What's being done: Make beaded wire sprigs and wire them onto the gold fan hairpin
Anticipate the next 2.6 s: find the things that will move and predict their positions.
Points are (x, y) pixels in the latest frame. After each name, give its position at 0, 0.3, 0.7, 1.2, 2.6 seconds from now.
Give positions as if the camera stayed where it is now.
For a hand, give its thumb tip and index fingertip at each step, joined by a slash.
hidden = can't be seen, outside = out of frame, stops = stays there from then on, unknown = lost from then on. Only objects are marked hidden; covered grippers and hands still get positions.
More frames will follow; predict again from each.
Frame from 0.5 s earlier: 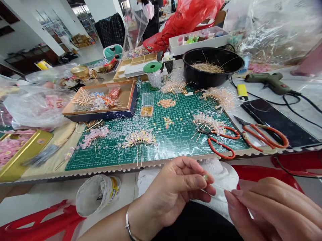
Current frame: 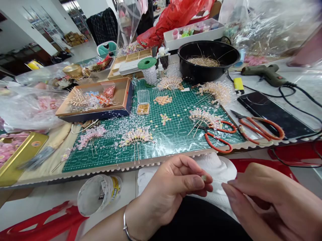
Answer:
thin wire for beaded sprig: (217, 182) (215, 186) (213, 186) (215, 187) (211, 183)

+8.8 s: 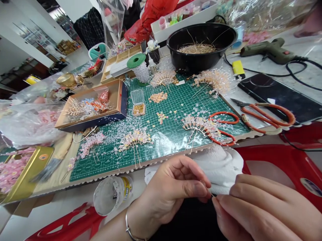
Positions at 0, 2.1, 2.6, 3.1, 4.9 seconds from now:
thin wire for beaded sprig: (212, 194) (229, 165) (214, 180) (208, 181) hidden
left hand: (212, 193)/(197, 178) (214, 139)/(207, 137) (210, 174)/(198, 165) (206, 180)/(196, 167) (191, 103)/(195, 106)
right hand: (220, 204)/(219, 217) (239, 163)/(238, 169) (228, 183)/(227, 197) unknown

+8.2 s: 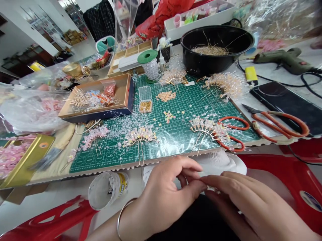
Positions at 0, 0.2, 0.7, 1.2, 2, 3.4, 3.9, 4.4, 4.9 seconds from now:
thin wire for beaded sprig: (207, 187) (210, 182) (203, 170) (204, 177) (205, 191) (196, 181) (194, 183) (196, 178) (206, 185)
left hand: (209, 184)/(205, 172) (210, 179)/(208, 182) (174, 157)/(168, 158) unknown
right hand: (215, 192)/(203, 188) (218, 184)/(219, 193) (236, 185)/(242, 197) (251, 227)/(255, 239) (201, 200)/(194, 195) (199, 189)/(195, 196) unknown

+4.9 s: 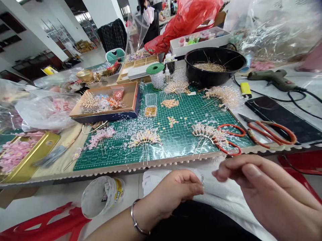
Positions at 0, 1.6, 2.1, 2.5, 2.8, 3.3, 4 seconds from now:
thin wire for beaded sprig: (208, 179) hidden hidden hidden (220, 158) (221, 162) (218, 157)
left hand: (209, 192)/(200, 193) (209, 109)/(210, 115) (210, 107)/(209, 112) (223, 126)/(218, 129) (218, 147)/(210, 149) (217, 154)/(211, 155) (216, 126)/(217, 130)

